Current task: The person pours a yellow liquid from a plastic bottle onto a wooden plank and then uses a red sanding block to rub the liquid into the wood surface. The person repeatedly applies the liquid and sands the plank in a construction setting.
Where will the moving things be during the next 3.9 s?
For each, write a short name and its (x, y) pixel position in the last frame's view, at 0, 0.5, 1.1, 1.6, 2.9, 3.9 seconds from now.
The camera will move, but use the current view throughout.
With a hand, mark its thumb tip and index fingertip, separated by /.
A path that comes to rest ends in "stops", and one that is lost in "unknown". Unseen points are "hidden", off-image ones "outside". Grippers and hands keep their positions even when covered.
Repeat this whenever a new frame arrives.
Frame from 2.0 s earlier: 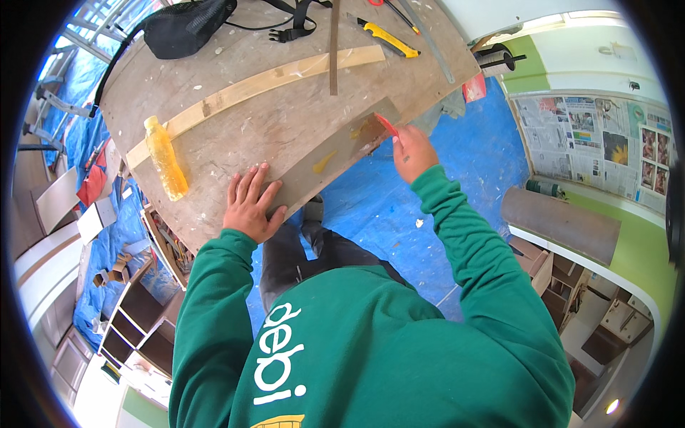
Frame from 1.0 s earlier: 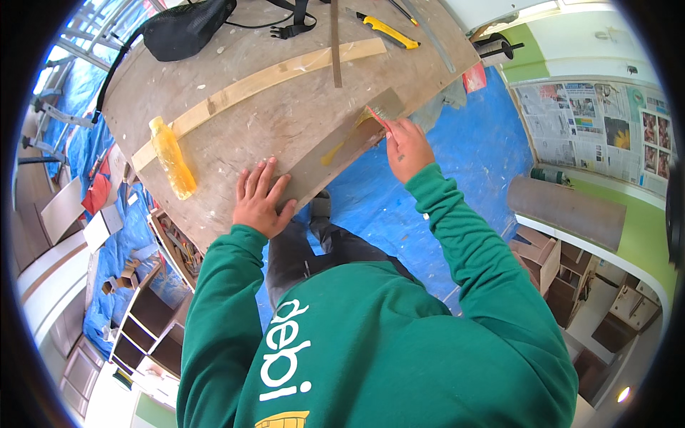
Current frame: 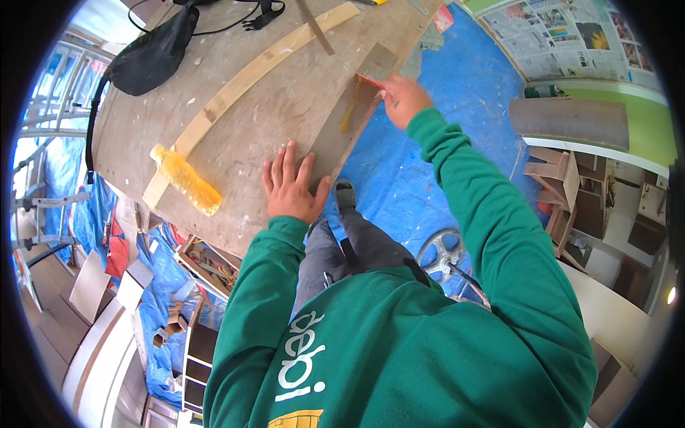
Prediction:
red plastic spreader card: (370, 82) (377, 80) (359, 102) (359, 111) (359, 140) (379, 134)
right hand: (383, 92)/(379, 86) (387, 87)/(385, 83) (372, 112)/(367, 105) (373, 122)/(367, 111) (380, 156)/(369, 136) (393, 147)/(385, 135)

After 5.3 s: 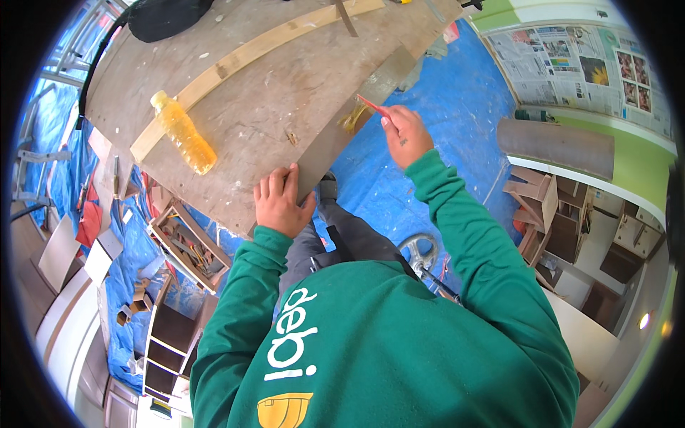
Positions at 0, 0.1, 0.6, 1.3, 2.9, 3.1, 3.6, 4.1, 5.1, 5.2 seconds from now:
red plastic spreader card: (372, 106) (369, 110) (370, 99) (343, 128) (359, 111) (350, 116) (346, 118) (337, 123) (311, 164) (319, 157)
right hand: (384, 120)/(379, 111) (380, 124)/(376, 115) (378, 111)/(376, 102) (355, 143)/(351, 129) (369, 123)/(367, 117) (362, 130)/(359, 121) (357, 130)/(354, 121) (351, 129)/(348, 121) (327, 173)/(323, 163) (329, 167)/(324, 158)

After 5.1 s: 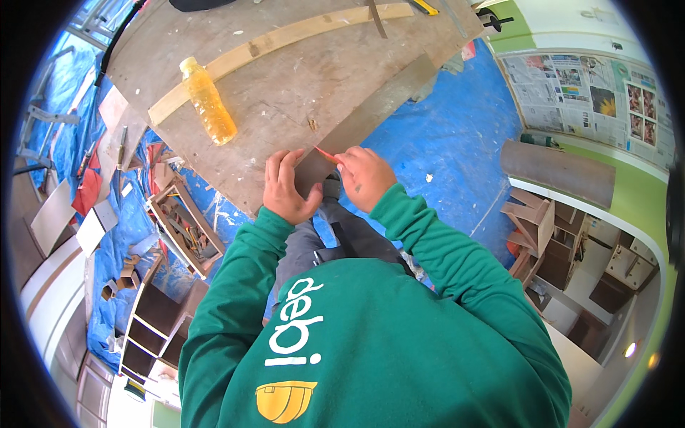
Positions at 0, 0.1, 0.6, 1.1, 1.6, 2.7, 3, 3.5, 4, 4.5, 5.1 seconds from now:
red plastic spreader card: (327, 156) (336, 149) (339, 170) (334, 191) (361, 162) (371, 151) (368, 137) (353, 143) (357, 132) (335, 152) (304, 184)
left hand: (315, 184)/(300, 149) (308, 183)/(295, 151) (258, 206)/(247, 224) (264, 209)/(252, 232) stops
right hand: (342, 167)/(339, 157) (345, 161)/(341, 152) (347, 190)/(336, 165) (351, 209)/(331, 185) (377, 180)/(364, 160) (391, 164)/(376, 147) (385, 154)/(374, 139) (374, 157)/(361, 143) (371, 144)/(367, 134) (347, 169)/(343, 154) (319, 196)/(314, 182)

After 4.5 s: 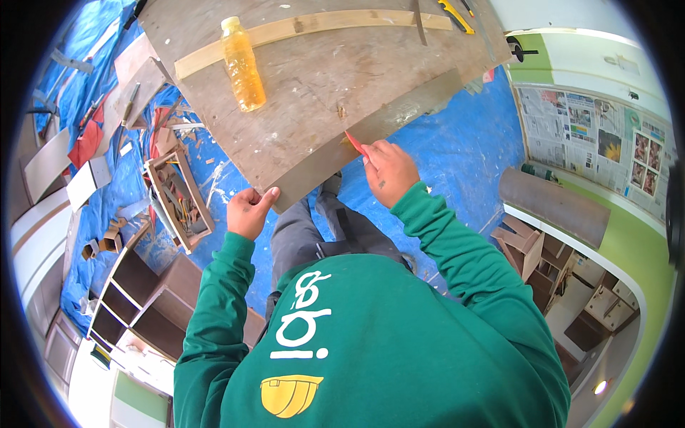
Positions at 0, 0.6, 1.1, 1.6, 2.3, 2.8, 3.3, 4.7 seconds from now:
red plastic spreader card: (356, 144) (320, 170) (353, 158) (348, 185) (334, 202) (364, 208) (371, 216) (306, 203)
left hand: (276, 189)/(258, 210) (277, 190)/(258, 210) (276, 190)/(259, 211) (276, 190)/(260, 209) (276, 189)/(261, 208) (269, 188)/(255, 203) (255, 178)/(249, 193) (266, 190)/(265, 195)
right hand: (366, 163)/(363, 148) (334, 185)/(331, 170) (365, 179)/(357, 156) (365, 204)/(353, 181) (349, 219)/(337, 196) (373, 223)/(370, 209) (378, 216)/(370, 217) (315, 214)/(310, 200)

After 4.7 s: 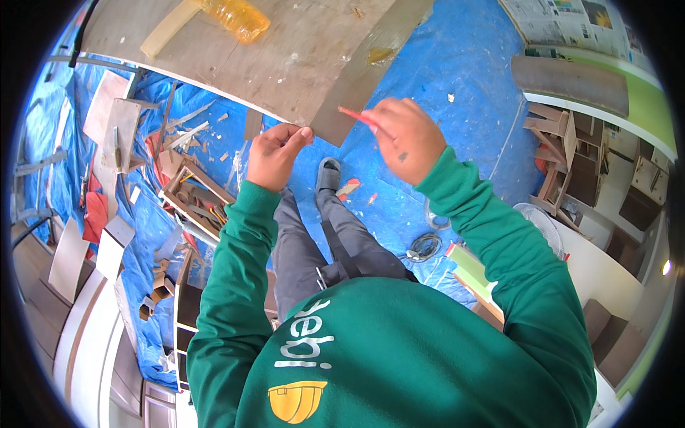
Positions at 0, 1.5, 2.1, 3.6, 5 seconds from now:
red plastic spreader card: (362, 119) (368, 155) (369, 124) (359, 88) (373, 67)
right hand: (379, 128)/(366, 113) (384, 175)/(365, 146) (385, 142)/(379, 126) (375, 103)/(371, 94) (390, 79)/(382, 67)

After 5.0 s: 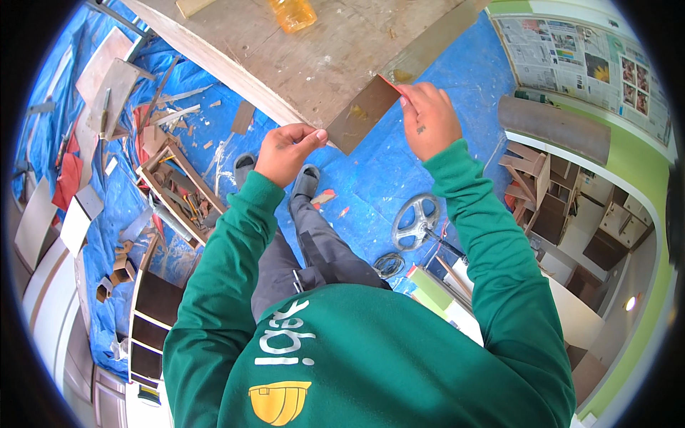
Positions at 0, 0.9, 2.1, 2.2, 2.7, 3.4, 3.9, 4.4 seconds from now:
red plastic spreader card: (392, 87) (370, 117) (357, 155) (375, 144) (387, 125) (386, 146) (386, 109) (370, 118)
left hand: (323, 133)/(322, 141) (323, 134)/(324, 140) (292, 190)/(299, 183) (300, 189)/(302, 182) (346, 166)/(311, 136) (344, 158)/(311, 133) (341, 160)/(314, 131) (344, 158)/(316, 129)
right hand: (404, 102)/(400, 89) (379, 131)/(376, 120) (368, 170)/(363, 155) (386, 159)/(380, 144) (395, 144)/(393, 124) (400, 165)/(385, 140) (405, 123)/(394, 106) (383, 134)/(376, 119)

